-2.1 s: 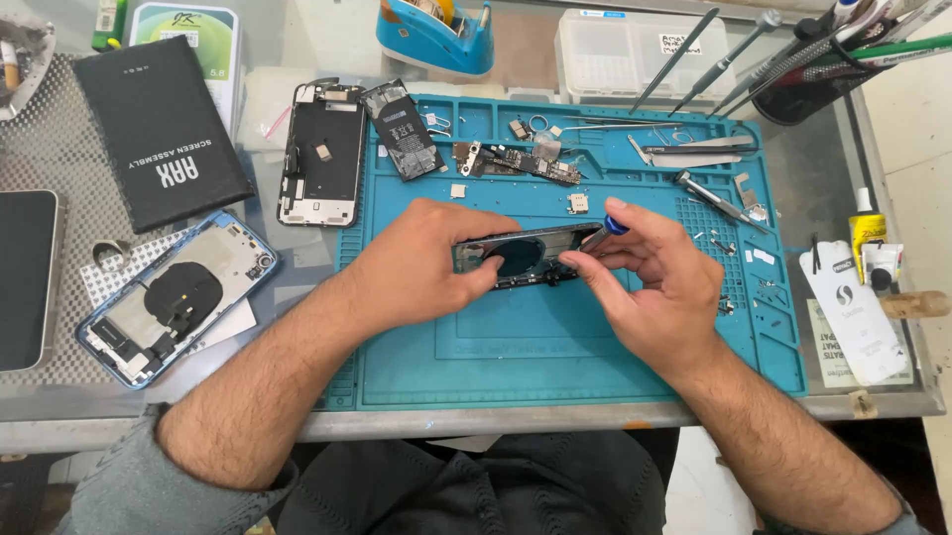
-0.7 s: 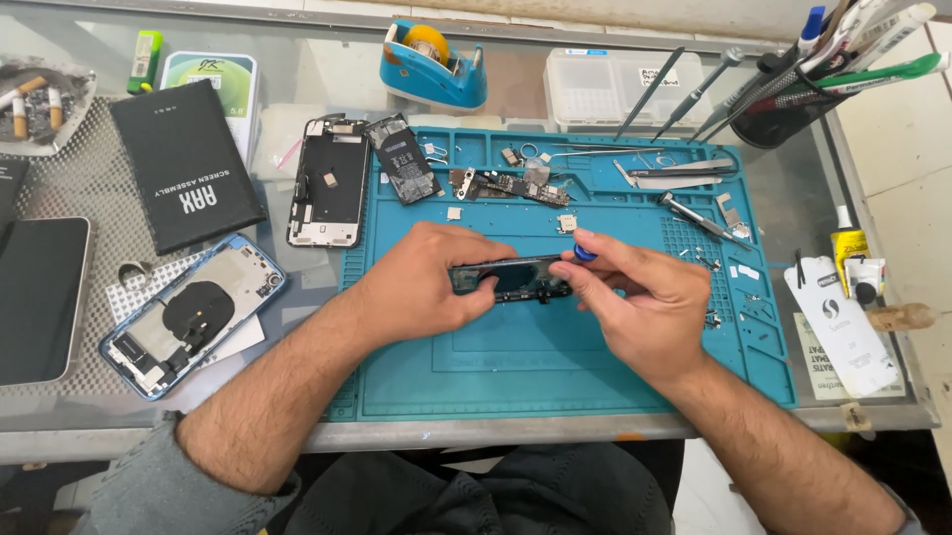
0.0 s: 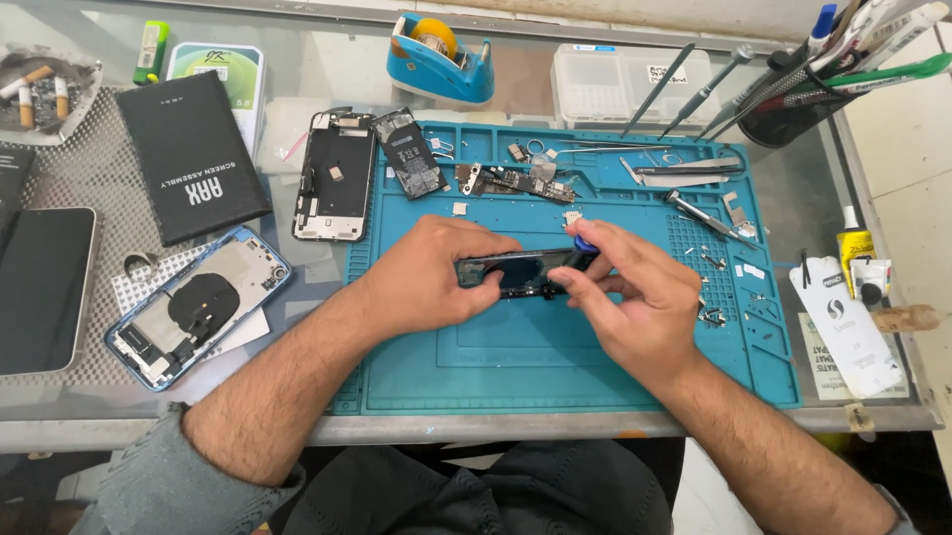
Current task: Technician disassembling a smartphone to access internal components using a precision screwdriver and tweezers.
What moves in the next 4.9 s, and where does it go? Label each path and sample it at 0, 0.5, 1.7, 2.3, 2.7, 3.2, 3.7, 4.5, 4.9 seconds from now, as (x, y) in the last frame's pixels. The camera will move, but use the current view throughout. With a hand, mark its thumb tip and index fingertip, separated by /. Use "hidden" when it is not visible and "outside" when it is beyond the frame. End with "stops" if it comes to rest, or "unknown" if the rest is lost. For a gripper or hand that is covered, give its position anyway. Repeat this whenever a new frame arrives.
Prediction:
blue-capped precision screwdriver: (579, 259) (587, 249) (571, 262) (603, 244) (703, 232) (691, 218) (725, 224) (571, 267) (567, 265)
left hand: (503, 279)/(530, 247) (504, 279)/(531, 246) (503, 277)/(529, 243) (502, 277)/(527, 249) (501, 274)/(523, 249) (500, 275)/(523, 251) (500, 276)/(525, 258) (499, 280)/(525, 267) (489, 280)/(525, 273)
right hand: (563, 265)/(583, 220) (579, 257)/(594, 219) (590, 262)/(582, 226) (587, 269)/(627, 206) (690, 238)/(696, 220) (687, 221)/(693, 208) (713, 228)/(731, 201) (548, 282)/(584, 238) (543, 280)/(576, 237)

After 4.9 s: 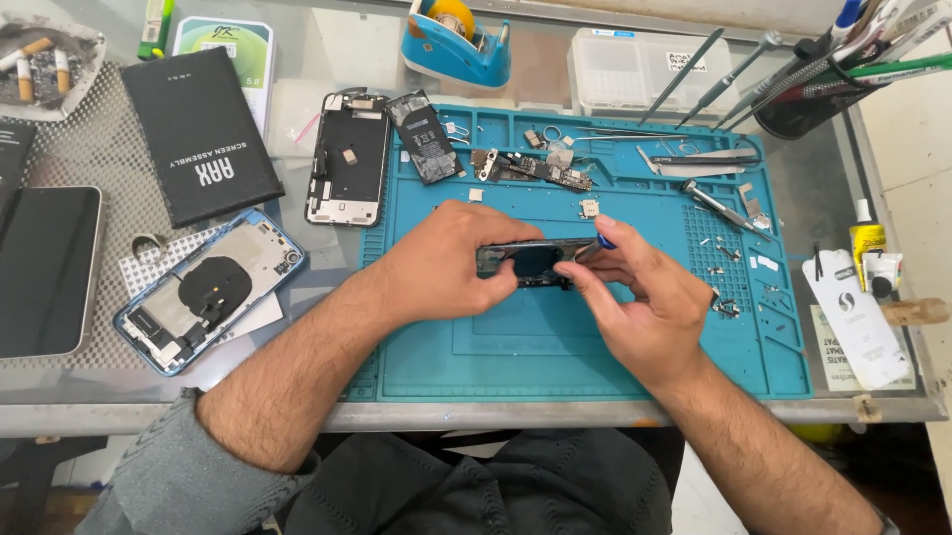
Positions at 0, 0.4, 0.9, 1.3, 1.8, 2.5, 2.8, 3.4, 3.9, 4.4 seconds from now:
blue-capped precision screwdriver: (591, 251) (588, 250) (584, 250) (585, 249) (585, 248) (581, 254) (588, 249) (587, 250) (585, 250) (649, 241)
left hand: (512, 265)/(548, 259) (507, 265)/(548, 256) (506, 267)/(547, 260) (511, 271)/(551, 236) (509, 270)/(549, 233) (511, 269)/(551, 235) (512, 270)/(552, 235) (510, 269)/(551, 234) (510, 270)/(550, 236) (506, 262)/(549, 256)
right hand: (564, 266)/(603, 222) (565, 263)/(603, 220) (568, 264)/(590, 221) (570, 260)/(596, 212) (568, 261)/(592, 215) (567, 263)/(590, 218) (577, 260)/(597, 212) (570, 263)/(595, 209) (569, 266)/(593, 212) (616, 266)/(732, 184)

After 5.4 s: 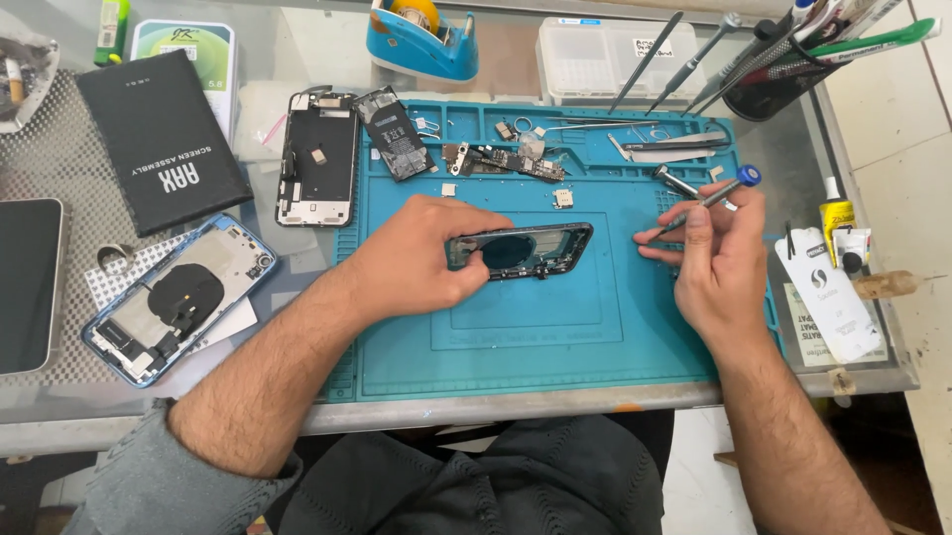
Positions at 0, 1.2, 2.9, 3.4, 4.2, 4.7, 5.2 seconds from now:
black phone housing: (519, 251) (514, 248) (486, 227) (514, 254) (513, 259) (471, 235) (474, 239)
blue-capped precision screwdriver: (702, 204) (599, 126) (591, 126) stops
left hand: (480, 259)/(521, 225) (480, 252)/(509, 231) (461, 168)/(524, 206) (511, 238)/(538, 198) (514, 248)/(538, 215) (449, 174)/(522, 203) (452, 177)/(526, 204)
right hand: (703, 210)/(702, 191) (673, 132)/(654, 129) (682, 447)/(785, 407) (539, 225)/(547, 182) (532, 224)/(541, 193) (698, 142)/(694, 130) (683, 143)/(671, 140)

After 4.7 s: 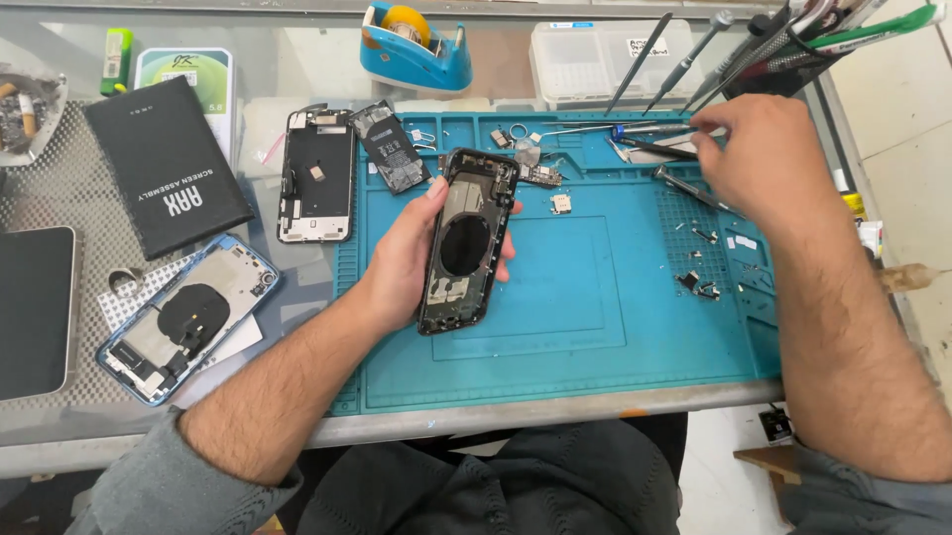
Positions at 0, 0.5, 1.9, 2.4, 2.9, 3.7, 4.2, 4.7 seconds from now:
black phone housing: (467, 242) (471, 246) (480, 264) (430, 283) (388, 294) (494, 294) stops
silver tweezers: (684, 138) (679, 139) (654, 309) (586, 296) (526, 287) (593, 320) (594, 318) (602, 309)
left hand: (442, 183)/(518, 208) (446, 186)/(523, 209) (444, 204)/(527, 227) (380, 235)/(464, 235) (326, 255)/(425, 236) (480, 241)/(527, 270) (484, 242)/(530, 273) (476, 241)/(531, 285)
right hand: (699, 137)/(695, 124) (685, 138)/(673, 135) (604, 284)/(605, 270) (553, 281)/(527, 259) (483, 277)/(476, 262) (572, 295)/(571, 284) (567, 294)/(569, 281) (578, 295)/(572, 276)

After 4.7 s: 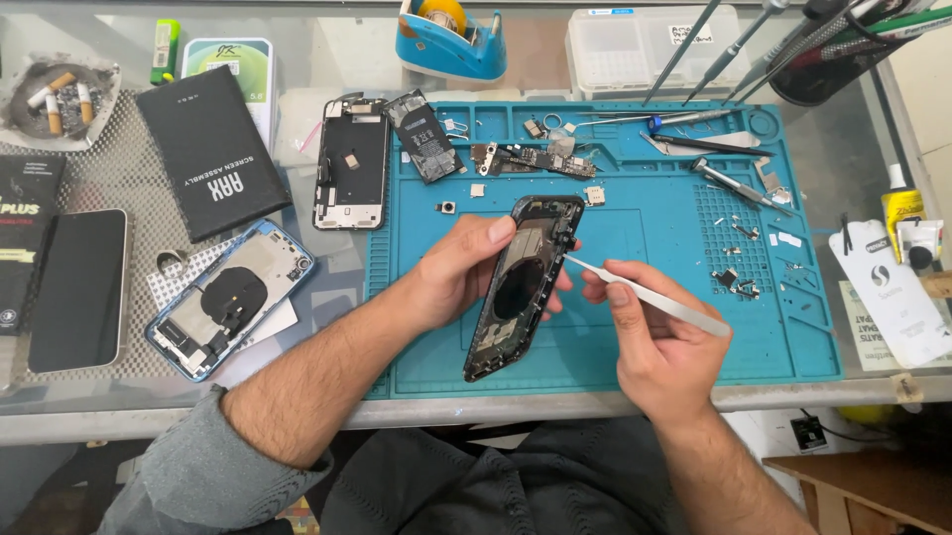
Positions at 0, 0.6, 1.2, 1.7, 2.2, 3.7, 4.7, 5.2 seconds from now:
silver tweezers: (647, 296) (638, 311) (636, 314) (628, 326) (620, 331) (648, 316) (649, 309) (655, 289)
left hand: (510, 228)/(563, 275) (497, 218)/(566, 280) (483, 205)/(571, 255) (480, 206)/(575, 249) (492, 213)/(571, 259) (513, 240)/(562, 289) (518, 238)/(574, 268) (520, 239)/(557, 295)
right hand: (611, 286)/(606, 267) (599, 291)/(603, 278) (597, 297)/(603, 285) (588, 299)/(599, 290) (585, 299)/(594, 292) (607, 291)/(605, 290) (616, 289)/(607, 276) (631, 279)/(616, 265)

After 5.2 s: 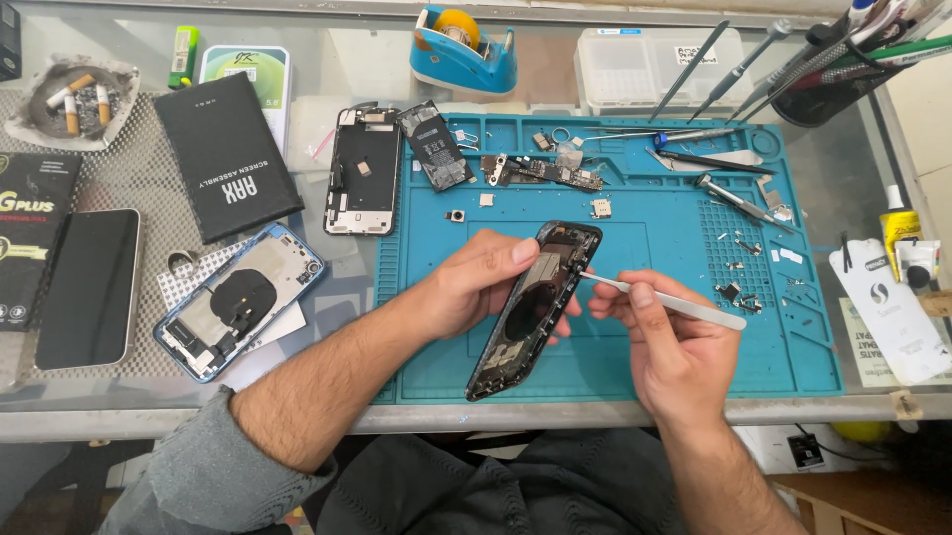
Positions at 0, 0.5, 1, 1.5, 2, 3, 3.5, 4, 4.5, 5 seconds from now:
left hand: (535, 248)/(569, 303) (535, 246)/(572, 303) (537, 249)/(570, 300) (539, 246)/(573, 300) (534, 240)/(568, 302) (526, 246)/(579, 282) (524, 241)/(581, 283) (520, 243)/(583, 275) (516, 243)/(583, 274) (512, 242)/(584, 271)

